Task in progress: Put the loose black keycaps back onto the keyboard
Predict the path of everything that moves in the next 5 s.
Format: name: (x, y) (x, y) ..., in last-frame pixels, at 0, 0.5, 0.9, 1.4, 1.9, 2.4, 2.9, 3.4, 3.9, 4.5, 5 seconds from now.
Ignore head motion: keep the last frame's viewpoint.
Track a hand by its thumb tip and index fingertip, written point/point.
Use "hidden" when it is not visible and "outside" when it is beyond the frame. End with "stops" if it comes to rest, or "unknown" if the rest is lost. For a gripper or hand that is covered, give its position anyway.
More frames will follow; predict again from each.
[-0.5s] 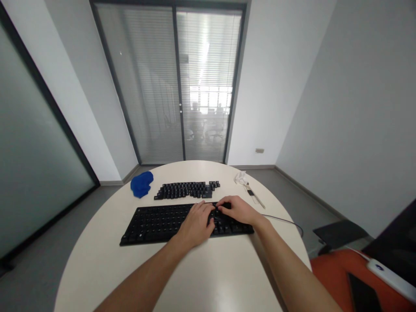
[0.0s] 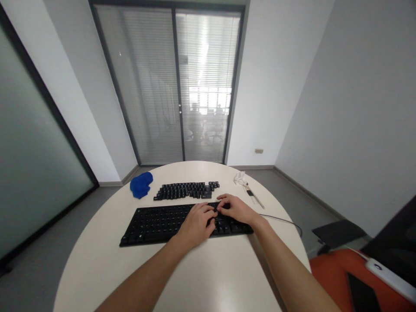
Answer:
black keycap: (213, 189) (213, 189) (213, 189) (213, 189) (215, 191) (221, 201) (213, 212) stops
right hand: (219, 210)/(217, 211) (220, 211)/(218, 213) (224, 211)/(221, 212) (219, 199)/(217, 191) (217, 196)/(215, 191) (222, 201)/(221, 200) (216, 215)/(214, 212) (216, 216)/(213, 213) (215, 214)/(212, 213) (216, 210)/(214, 205) (217, 211)/(217, 202)

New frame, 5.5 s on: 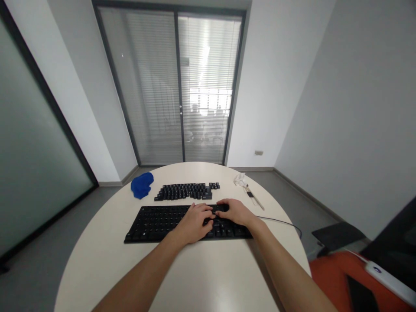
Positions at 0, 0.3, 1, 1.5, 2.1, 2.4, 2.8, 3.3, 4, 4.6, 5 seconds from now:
black keycap: (218, 187) (218, 187) (218, 187) (225, 195) (225, 202) (224, 203) (224, 204) (223, 206) (226, 204) (225, 207) (226, 208)
left hand: (211, 222)/(215, 220) (212, 223)/(216, 216) (212, 224)/(216, 213) (212, 223)/(216, 214) (212, 223)/(217, 214) (212, 223)/(217, 214) (212, 223)/(217, 214) (212, 223)/(217, 214) (214, 224)/(219, 209) (226, 231)/(225, 210) (227, 233)/(224, 210)
right hand: (217, 213)/(217, 204) (219, 205)/(218, 201) (220, 194)/(218, 184) (227, 196)/(225, 194) (226, 203)/(223, 201) (226, 207)/(222, 204) (226, 209)/(222, 208) (226, 210)/(222, 208) (227, 204)/(225, 202) (226, 207)/(225, 204) (225, 207)/(225, 205)

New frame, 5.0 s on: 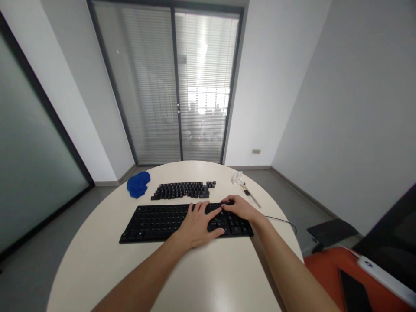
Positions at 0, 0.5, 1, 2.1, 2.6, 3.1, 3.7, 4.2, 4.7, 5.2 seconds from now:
black keycap: (212, 185) (212, 185) (212, 185) (227, 195) (218, 203) (216, 206) (216, 207) (219, 201) (217, 207) (217, 208)
left hand: (223, 231)/(221, 208) (223, 231)/(220, 209) (223, 229)/(217, 207) (219, 224)/(214, 210) stops
right hand: (222, 206)/(222, 203) (221, 203)/(221, 203) (215, 195)/(214, 183) (228, 194)/(227, 194) (220, 205)/(216, 204) (219, 208)/(216, 207) (219, 210)/(214, 208) (220, 203)/(218, 201) (219, 206)/(218, 204) (219, 207)/(218, 205)

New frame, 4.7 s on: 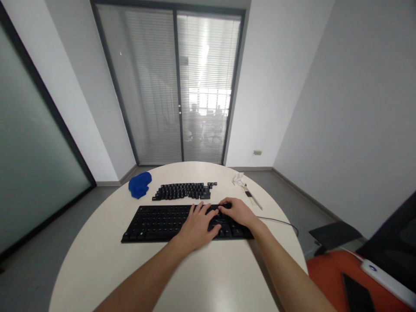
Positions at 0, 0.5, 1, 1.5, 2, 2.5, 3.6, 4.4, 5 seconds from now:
black keycap: (211, 187) (211, 187) (211, 187) (211, 187) (217, 193) (221, 196) (211, 208) stops
left hand: (218, 226)/(219, 212) (219, 226)/(218, 212) (219, 226)/(218, 212) (219, 226)/(214, 208) (218, 225)/(213, 207) (211, 220)/(211, 210) (209, 220)/(211, 207) (211, 222)/(213, 212) (214, 224)/(213, 212)
right hand: (220, 207)/(219, 205) (220, 209)/(219, 206) (219, 204)/(219, 205) (214, 193)/(212, 184) (219, 194)/(218, 193) (222, 196)/(220, 195) (214, 211)/(210, 207) (213, 207)/(216, 203) (214, 207)/(216, 205)

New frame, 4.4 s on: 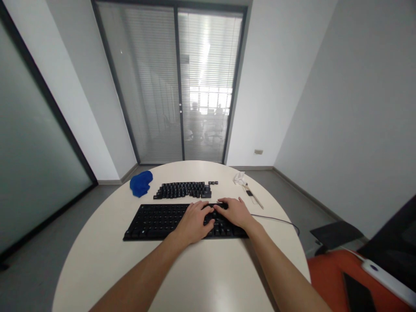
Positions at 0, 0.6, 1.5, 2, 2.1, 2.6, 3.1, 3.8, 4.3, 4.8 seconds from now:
black keycap: (217, 183) (217, 183) (217, 183) (225, 196) (223, 198) (220, 201) (221, 199) (221, 203) stops
right hand: (215, 206)/(217, 202) (215, 206)/(217, 204) (218, 186)/(218, 183) (225, 194)/(224, 195) (224, 196)/(223, 197) (221, 203)/(219, 203) (222, 200)/(219, 201) (221, 202)/(222, 204) (221, 204)/(223, 204) (221, 194)/(220, 191)

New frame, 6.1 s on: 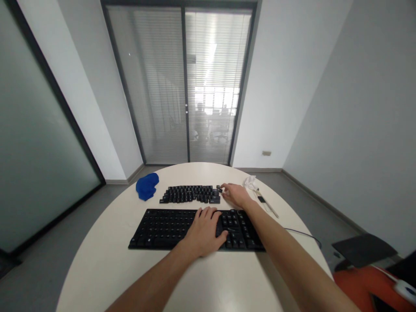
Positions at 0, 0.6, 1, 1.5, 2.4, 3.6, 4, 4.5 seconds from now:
black keycap: (222, 187) (225, 192) (230, 203) (229, 209) stops
right hand: (224, 194)/(221, 188) (226, 194)/(223, 192) (232, 204)/(228, 201) (231, 212)/(227, 208) (231, 213)/(226, 211) (230, 209)/(227, 210) stops

